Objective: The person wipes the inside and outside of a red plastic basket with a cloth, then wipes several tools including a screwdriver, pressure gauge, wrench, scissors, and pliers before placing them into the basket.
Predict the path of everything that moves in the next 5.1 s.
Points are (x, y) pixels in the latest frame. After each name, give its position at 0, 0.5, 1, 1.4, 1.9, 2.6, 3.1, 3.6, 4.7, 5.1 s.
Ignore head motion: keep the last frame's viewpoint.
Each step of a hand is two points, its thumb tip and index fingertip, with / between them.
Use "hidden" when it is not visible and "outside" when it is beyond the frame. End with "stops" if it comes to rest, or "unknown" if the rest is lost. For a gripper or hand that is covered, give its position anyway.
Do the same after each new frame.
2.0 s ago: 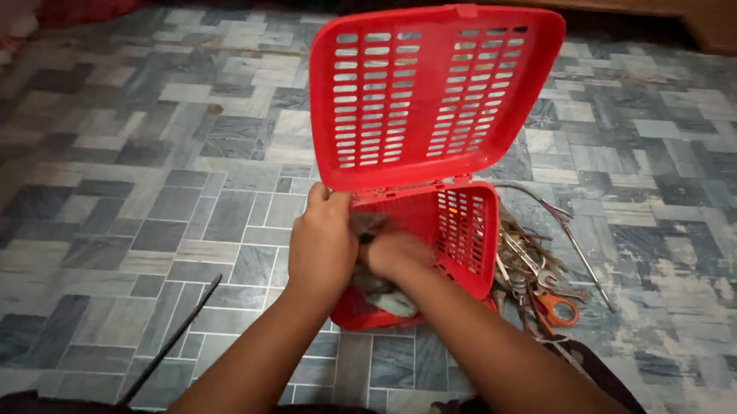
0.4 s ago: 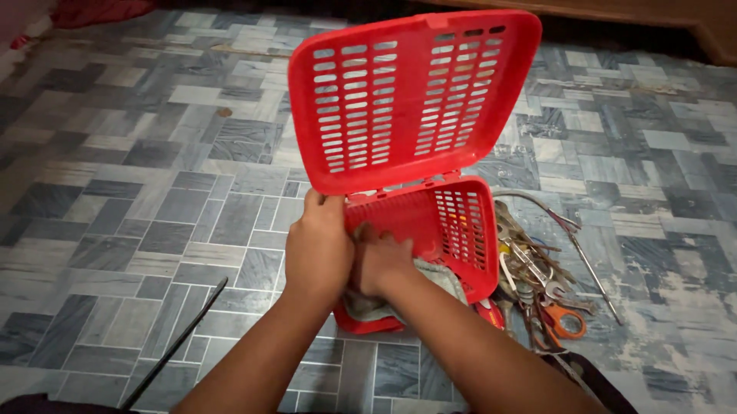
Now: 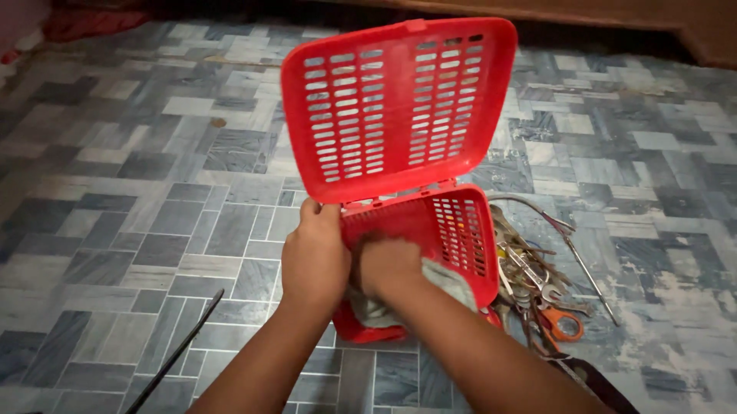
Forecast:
grey-green cloth: (415, 290) (463, 280) (430, 295) (442, 292) (452, 291) (460, 296) (419, 300) (421, 306) (403, 284) (445, 295)
right hand: (351, 263)/(369, 246) (394, 263)/(401, 248) (372, 271)/(397, 250) (380, 266)/(404, 245) (386, 274)/(414, 239) (387, 274)/(408, 251) (387, 264)/(408, 248) (379, 259)/(403, 243) (387, 234)/(379, 234) (362, 255)/(367, 238)

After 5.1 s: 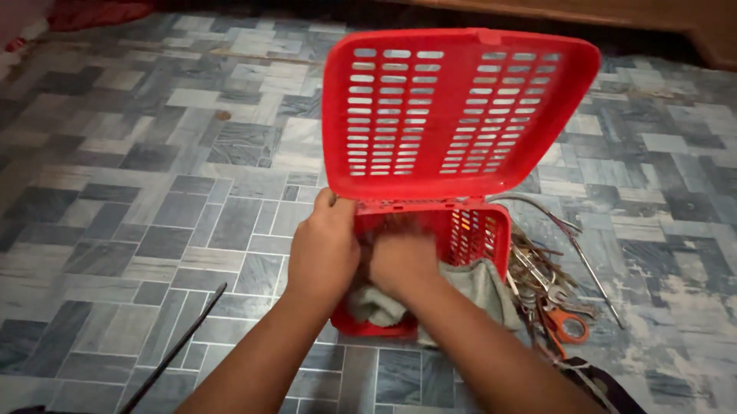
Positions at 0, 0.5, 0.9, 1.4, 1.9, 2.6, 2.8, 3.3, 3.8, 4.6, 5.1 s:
red plastic basket with lid: (420, 219) (425, 228) (422, 230) (431, 228) (424, 228) (430, 222) (428, 225) (293, 155) (351, 236) (409, 272) (409, 272)
grey-green cloth: (455, 293) (454, 291) (454, 289) (464, 288) (430, 304) (459, 308) (506, 329) (575, 312) (571, 311) (636, 226) (456, 197)
left hand: (345, 223)/(356, 192) (353, 222)/(362, 202) (348, 226)/(362, 198) (349, 227)/(362, 198) (352, 225)/(364, 198) (348, 224)/(360, 194) (347, 213)/(360, 184) (280, 155)/(291, 125) (287, 172)/(294, 148) (302, 210)/(309, 182) (502, 244)/(406, 105)
right hand: (372, 251)/(376, 235) (358, 254)/(357, 244) (343, 279)/(350, 250) (353, 274)/(367, 258) (409, 262)/(424, 257) (412, 267)/(419, 268) (466, 284)/(453, 285) (635, 239)/(637, 235) (613, 226)/(627, 236) (671, 154)/(660, 170) (495, 158)/(472, 147)

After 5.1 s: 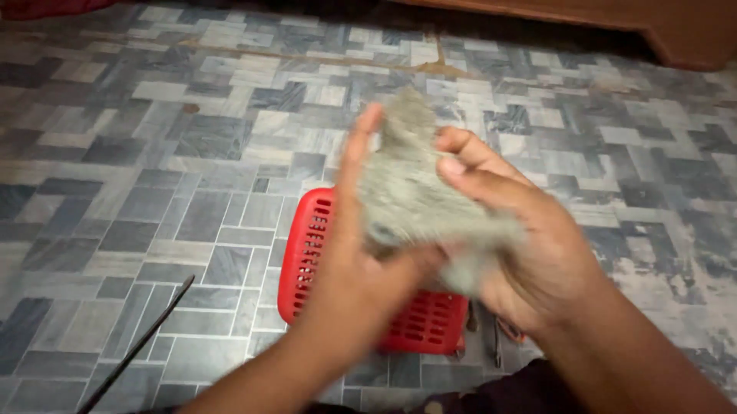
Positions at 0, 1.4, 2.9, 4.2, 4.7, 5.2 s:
red plastic basket with lid: (374, 276) (345, 245) (360, 256) (350, 224) (337, 238) (359, 250)
grey-green cloth: (420, 195) (246, 158) (241, 207) (270, 250) (224, 277) (238, 227)
left hand: (461, 242)/(366, 103) (265, 174)/(246, 117) (363, 205)/(348, 169) (338, 310)/(353, 249) (223, 212)/(235, 217) (330, 236)/(312, 186)
right hand: (459, 156)/(439, 144) (427, 247)/(428, 249) (391, 318)/(428, 215) (386, 312)/(424, 214) (364, 331)/(384, 243) (405, 258)/(406, 243)

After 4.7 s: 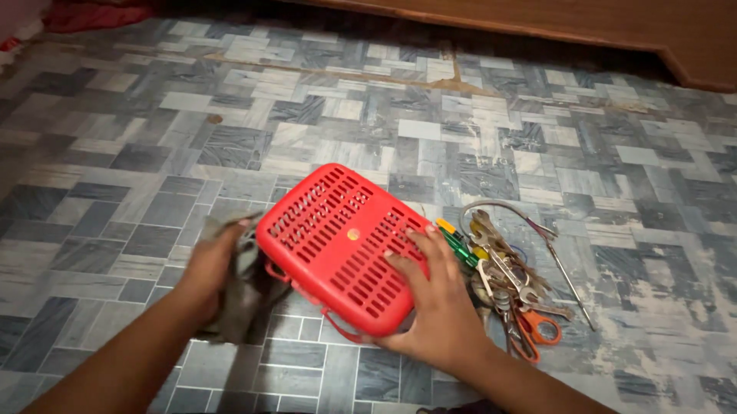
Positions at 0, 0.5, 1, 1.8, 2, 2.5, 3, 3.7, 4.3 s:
red plastic basket with lid: (348, 247) (366, 260) (384, 239) (367, 214) (374, 227) (359, 223) (351, 233) (374, 242) (376, 245)
grey-green cloth: (240, 282) (258, 234) (290, 197) (330, 261) (330, 248) (252, 267) (135, 238) (156, 254) (156, 254)
left hand: (240, 218)/(251, 224) (342, 246)/(326, 196) (325, 216)/(300, 175) (406, 319)/(417, 257) (380, 282)/(381, 226) (202, 193)/(202, 200) (91, 177)/(72, 169) (303, 268)/(294, 254) (378, 305)/(387, 314)
right hand: (372, 340)/(394, 253) (414, 270)/(415, 255) (461, 241)/(415, 252) (456, 238)/(419, 243) (452, 239)/(437, 231) (443, 250)/(430, 213) (412, 315)/(427, 269) (441, 265)/(449, 256) (446, 267)/(450, 221)

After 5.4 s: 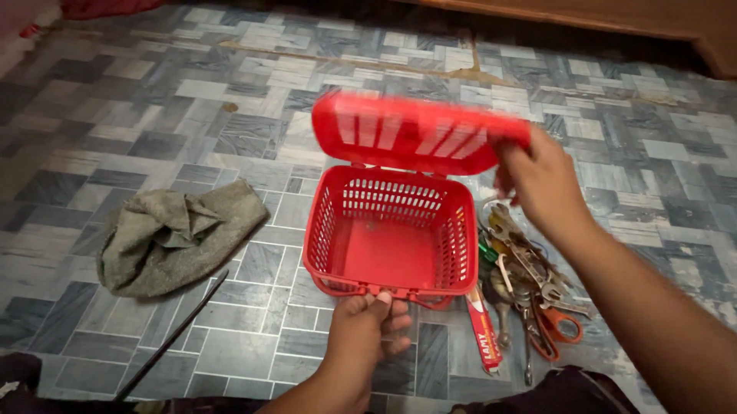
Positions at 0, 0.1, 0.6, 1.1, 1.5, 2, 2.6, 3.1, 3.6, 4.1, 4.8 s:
red plastic basket with lid: (394, 224) (394, 225) (390, 220) (409, 170) stops
grey-green cloth: (176, 239) (176, 239) (176, 239) (176, 239) (176, 239) (176, 239) (185, 238) (138, 217) (512, 308) (309, 163) (380, 257)
red and white screwdriver package: (481, 324) (481, 324) (481, 324) (481, 324) (490, 324) (494, 256) hidden hidden (359, 156) (433, 241) (425, 192)
left hand: (384, 295)/(394, 300) (383, 295)/(394, 301) (384, 294)/(395, 302) (348, 289)/(348, 314) (317, 248)/(317, 277) (336, 224)/(351, 215) (209, 223)/(198, 201) (132, 198)/(93, 194) (440, 311)/(454, 249) (265, 171)/(251, 109) (379, 231)/(415, 250)
right hand: (494, 147)/(487, 151) (473, 140)/(476, 153) (453, 166)/(442, 188) (470, 315)/(486, 307) (470, 290)/(476, 303) (545, 250)/(537, 269) (494, 258)/(488, 284) (477, 244)/(451, 271) (438, 235)/(411, 213) (437, 237)/(409, 272) (408, 264)/(406, 216)

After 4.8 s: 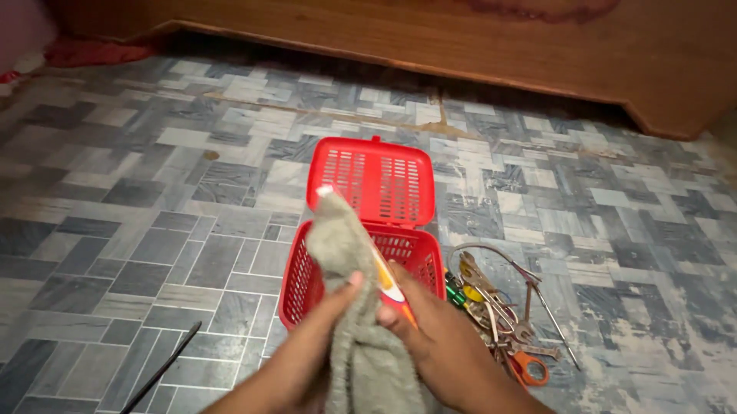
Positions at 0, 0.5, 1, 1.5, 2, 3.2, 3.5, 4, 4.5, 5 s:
grey-green cloth: (357, 305) (345, 275) (318, 263) (307, 270) (182, 243) (226, 272) (246, 329) stops
red and white screwdriver package: (386, 276) (381, 294) (363, 276) (347, 273) (325, 251) (379, 240) (339, 264) (318, 236) (87, 212) (148, 346)
yellow-handled screwdriver: hidden hidden hidden hidden hidden hidden hidden hidden (399, 234) (391, 267)
left hand: (357, 279)/(390, 296) (351, 269)/(364, 257) (332, 243)/(331, 221) (306, 241)/(312, 233) (162, 188)/(186, 198) (235, 255)/(195, 228) (276, 217)/(281, 200) (266, 209)/(273, 210) (31, 177)/(61, 174) (171, 297)/(138, 287)
right hand: (383, 311)/(381, 263) (367, 325)/(368, 265) (372, 310)/(372, 255) (379, 322)/(378, 269) (384, 325)/(366, 291) (448, 307)/(394, 286) (430, 333)/(385, 294) (436, 289)/(430, 284) (491, 270)/(479, 266) (491, 276)/(480, 270)

